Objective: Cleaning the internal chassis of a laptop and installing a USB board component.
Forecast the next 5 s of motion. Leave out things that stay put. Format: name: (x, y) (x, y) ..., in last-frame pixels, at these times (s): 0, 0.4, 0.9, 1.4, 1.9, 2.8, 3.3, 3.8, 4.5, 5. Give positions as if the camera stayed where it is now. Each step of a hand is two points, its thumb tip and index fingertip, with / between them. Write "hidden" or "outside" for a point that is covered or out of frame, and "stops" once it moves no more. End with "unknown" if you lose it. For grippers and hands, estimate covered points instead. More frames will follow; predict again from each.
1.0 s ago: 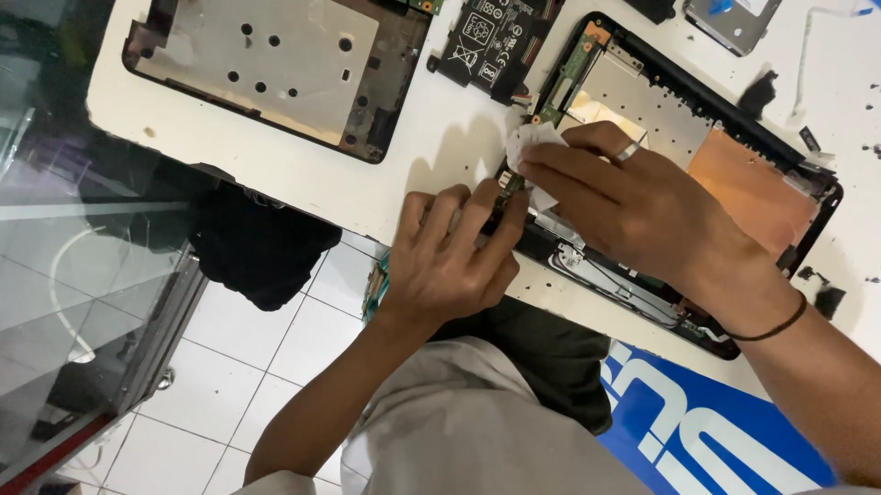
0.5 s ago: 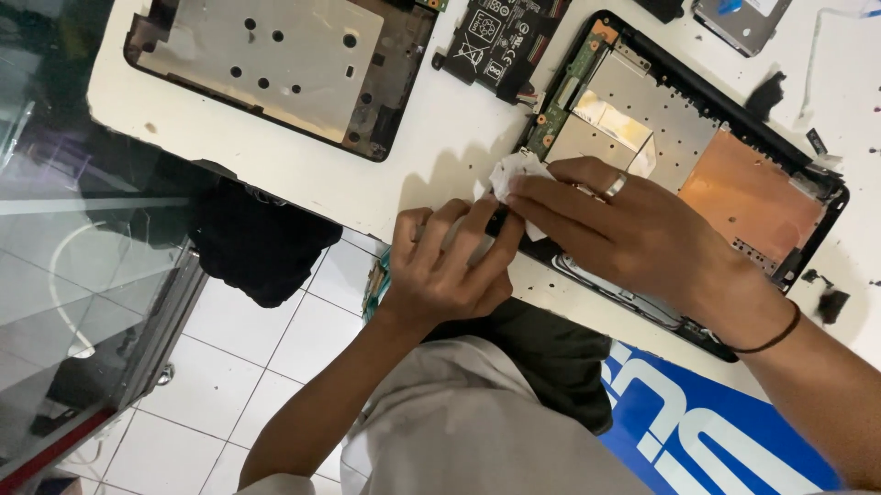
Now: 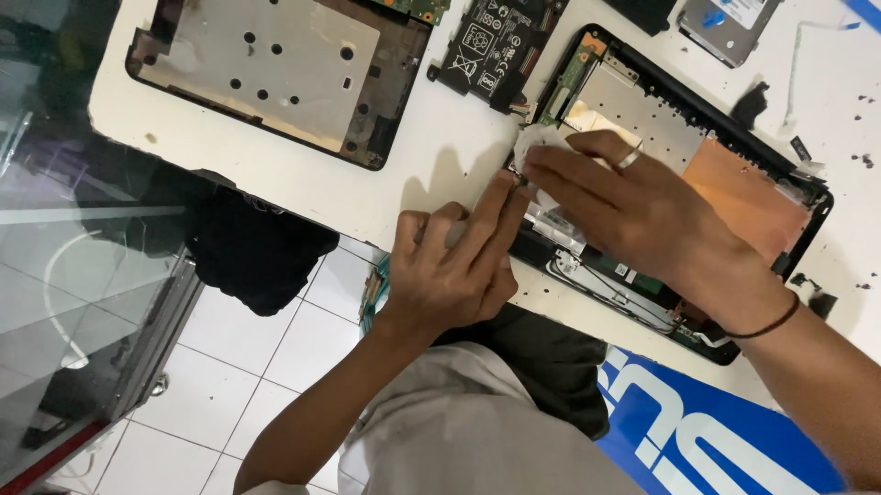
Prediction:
white tissue: (540, 154) (583, 73) (597, 47) (619, 27) (586, 55) (575, 62) (557, 108) (553, 139) (532, 166) (579, 214)
left hand: (500, 248)/(522, 192) (527, 231)/(529, 170) (527, 225)/(526, 181) (529, 226)/(527, 182) (529, 230)/(525, 188) (529, 229)/(525, 190) (516, 223)/(524, 177) (520, 230)/(524, 187) (515, 265)/(514, 216) (539, 266)/(524, 221)
right hand: (553, 190)/(533, 168) (600, 111)/(578, 81) (612, 91)/(588, 54) (614, 77)/(598, 36) (601, 90)/(578, 61) (598, 90)/(563, 84) (576, 140)/(548, 119) (566, 174)/(541, 151) (549, 201)/(521, 191) (595, 237)/(570, 222)

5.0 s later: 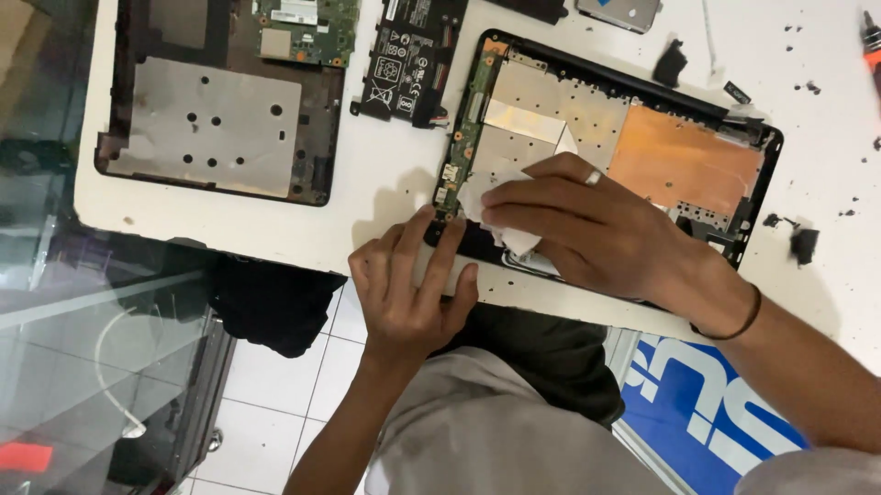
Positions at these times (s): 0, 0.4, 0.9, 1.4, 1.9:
white tissue: (501, 209) (581, 210) (719, 135) (525, 101) (518, 104)
left hand: (478, 264)/(458, 226) (550, 227)/(553, 220) (681, 116)/(692, 105) (520, 66)/(489, 58) (491, 76)/(479, 53)
right hand: (525, 227)/(490, 218) (637, 196)/(629, 191) (722, 143)/(709, 110) (572, 132)/(518, 113) (572, 125)/(508, 112)

